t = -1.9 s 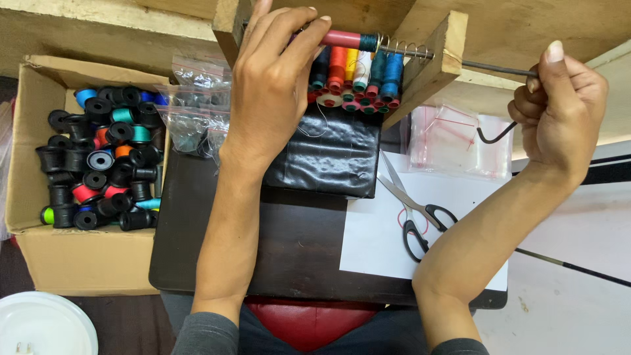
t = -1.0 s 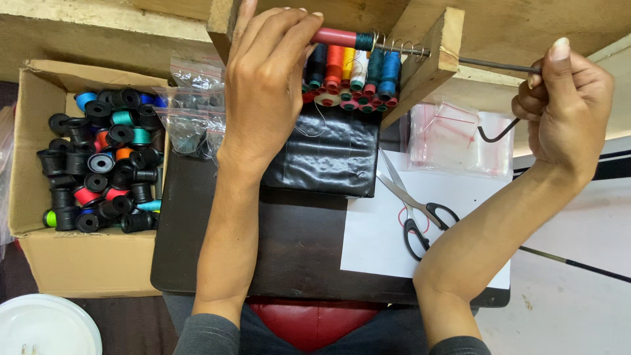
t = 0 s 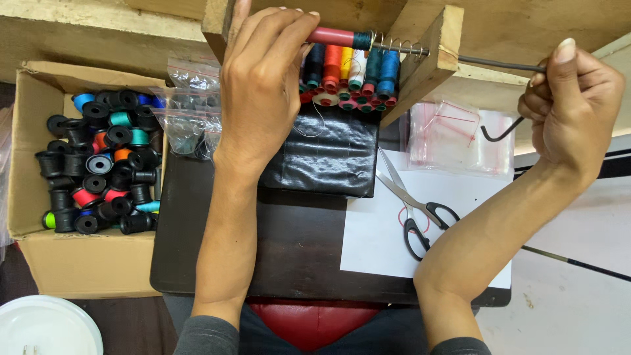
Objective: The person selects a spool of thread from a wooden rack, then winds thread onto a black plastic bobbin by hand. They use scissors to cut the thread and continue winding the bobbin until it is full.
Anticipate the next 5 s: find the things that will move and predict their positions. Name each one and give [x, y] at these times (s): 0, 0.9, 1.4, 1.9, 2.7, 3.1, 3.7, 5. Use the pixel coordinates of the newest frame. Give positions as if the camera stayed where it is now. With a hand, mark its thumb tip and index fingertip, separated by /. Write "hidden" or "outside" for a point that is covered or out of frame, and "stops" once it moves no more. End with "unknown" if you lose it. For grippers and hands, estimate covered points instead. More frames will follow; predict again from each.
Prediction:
bent metal crank rod: [485, 61] [490, 62] [498, 63] stops
pink spool with dark teal thread: [337, 36] [337, 37] [335, 37] [335, 37] [323, 39] [323, 39] [323, 39] [267, 27]
small metal washer: hidden hidden hidden hidden hidden [299, 116] [352, 143] [328, 142]
left hand: [298, 40]/[313, 15] [297, 40]/[312, 17] [296, 41]/[311, 18] [294, 40]/[309, 19] [272, 65]/[282, 28] [298, 115]/[287, 117] [354, 145]/[312, 140] [257, 29]/[264, 26]
right hand: [567, 40]/[545, 84] [590, 30]/[577, 86] [615, 38]/[599, 68] [612, 48]/[601, 81] [612, 47]/[601, 80] [608, 48]/[598, 73] [609, 50]/[597, 81] [606, 52]/[595, 79]

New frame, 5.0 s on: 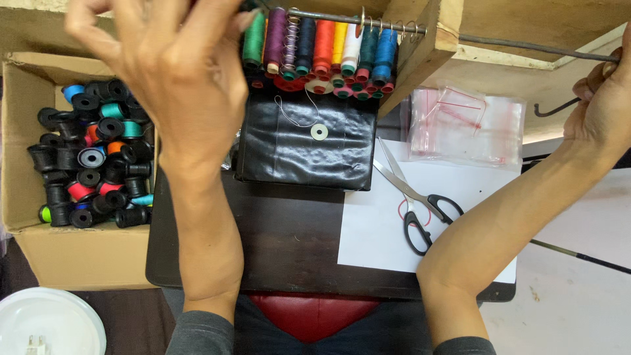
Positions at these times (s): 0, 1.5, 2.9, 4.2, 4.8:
pink spool with dark teal thread: [246, 5] [370, 98] [296, 113] stops
left hand: [236, 7]/[241, 2] [367, 103]/[374, 76] [280, 80]/[272, 64] [273, 90]/[258, 57] [256, 65]/[247, 61]
right hand: [629, 27]/[616, 58] [625, 27]/[613, 58] [607, 59]/[607, 61] [606, 69]/[613, 77] [617, 60]/[618, 73]

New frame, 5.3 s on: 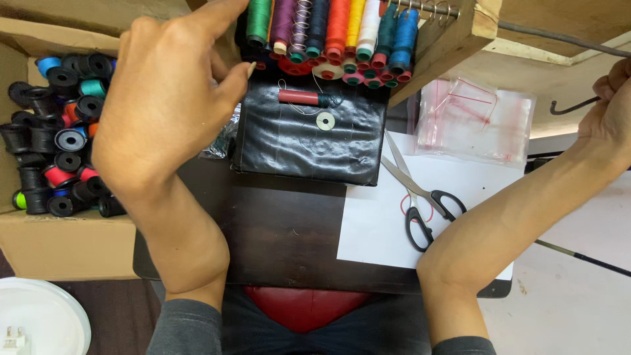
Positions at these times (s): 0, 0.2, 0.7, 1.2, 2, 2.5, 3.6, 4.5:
purple thread spool: [283, 24] [283, 24] [283, 24] [283, 24] [283, 24] [284, 25] [262, 32] [270, 10]
left hand: [245, 67]/[259, 10] [251, 64]/[254, 19] [272, 79]/[278, 20] [281, 80]/[287, 8] [295, 63]/outside [285, 57]/outside [281, 68]/[246, 16] [274, 29]/outside
right hand: [626, 73]/outside [621, 72]/outside [623, 70]/outside [621, 68]/[630, 81] [620, 72]/[630, 75] [623, 72]/outside [624, 63]/[629, 72] outside/[628, 58]

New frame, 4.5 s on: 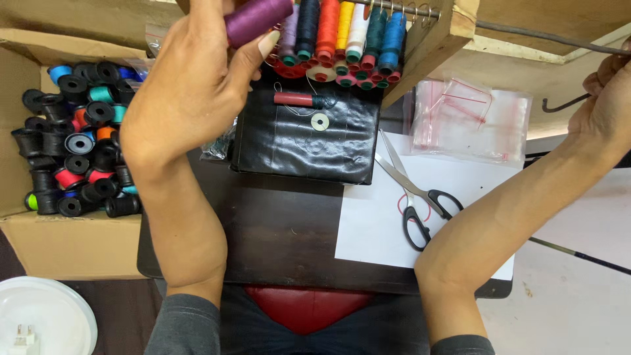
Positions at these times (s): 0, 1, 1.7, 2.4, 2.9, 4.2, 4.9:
purple thread spool: [258, 18] hidden hidden [314, 8] [334, 9] [329, 11] [329, 12]
left hand: [265, 35]/[248, 5] outside outside/[236, 11] outside/[282, 7] outside/[284, 36] outside/[267, 13] outside/[276, 5]
right hand: [628, 50]/[624, 57] [616, 65]/[627, 72] [627, 54]/[625, 56] [628, 50]/[624, 59] [625, 54]/[625, 55] [616, 43]/[611, 45] [622, 26]/[603, 41]

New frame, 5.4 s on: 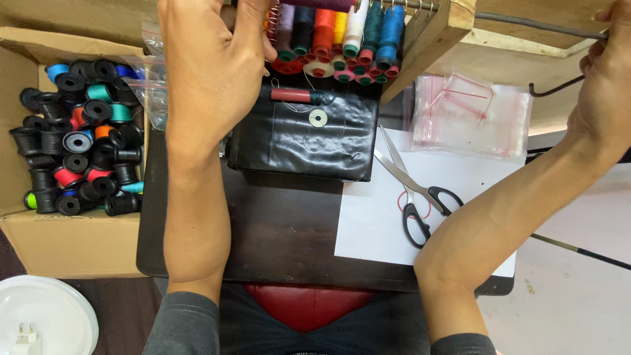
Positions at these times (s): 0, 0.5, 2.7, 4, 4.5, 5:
bent metal crank rod: [511, 19] [495, 14] [536, 20] [542, 22] hidden hidden
small metal washer: [317, 117] [317, 117] [317, 117] [318, 113] [305, 104] [253, 48]
left hand: outside/[262, 12] outside/[267, 5] outside [324, 119]/[313, 107] [304, 103]/[307, 101] [252, 49]/[247, 35]
right hand: [622, 2]/[607, 29] outside/[555, 4] outside/[504, 34] outside/[512, 23] outside/[511, 15] outside/[511, 26]

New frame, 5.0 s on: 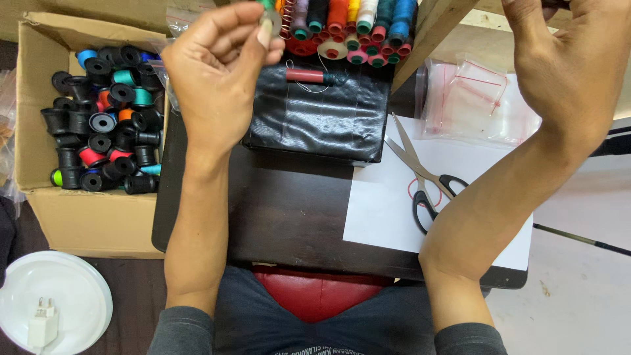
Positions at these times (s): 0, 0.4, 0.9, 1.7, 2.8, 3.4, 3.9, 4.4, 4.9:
left hand: [270, 25]/[266, 12] outside outside/[237, 33] outside/[239, 22] [301, 0]/[283, 29] outside/[308, 4] outside/[272, 23] [317, 39]/outside [316, 1]/[314, 2]
right hand: outside/[524, 9] outside/[529, 15] outside/[532, 11] outside/[532, 11] outside/[525, 24] outside/[507, 4] outside outside/[507, 9] outside/[513, 18]

